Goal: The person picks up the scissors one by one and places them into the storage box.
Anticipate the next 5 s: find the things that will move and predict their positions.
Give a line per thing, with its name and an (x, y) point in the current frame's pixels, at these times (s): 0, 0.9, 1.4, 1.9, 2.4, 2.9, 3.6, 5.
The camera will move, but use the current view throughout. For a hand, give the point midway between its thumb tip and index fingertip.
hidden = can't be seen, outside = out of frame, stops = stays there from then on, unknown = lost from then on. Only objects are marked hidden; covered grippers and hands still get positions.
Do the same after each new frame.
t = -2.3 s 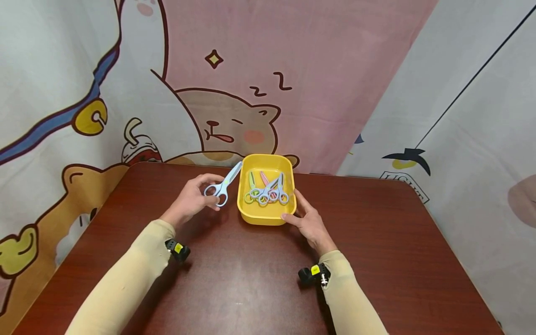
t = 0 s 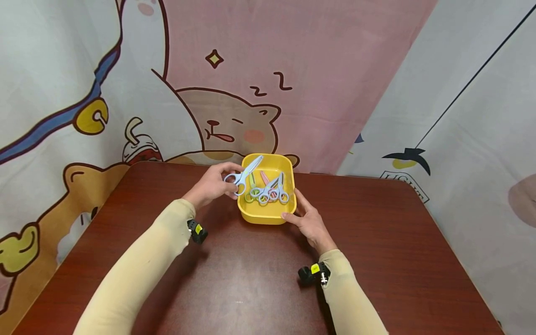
light blue scissors: (244, 175) (250, 173) (253, 173) (255, 173) (259, 173) (260, 174) (263, 176) (267, 186)
left hand: (247, 180) (252, 177) (256, 177) (257, 177) (262, 176) (264, 177) (267, 179) (270, 183)

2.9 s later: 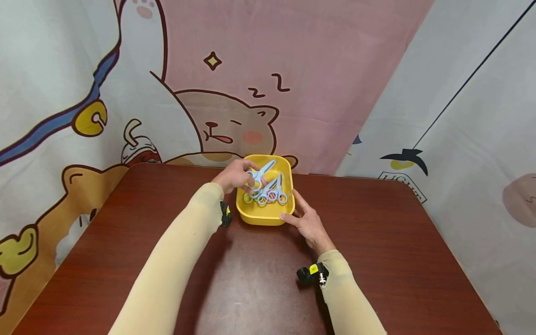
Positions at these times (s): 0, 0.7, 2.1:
light blue scissors: (259, 175) (262, 177) (265, 187)

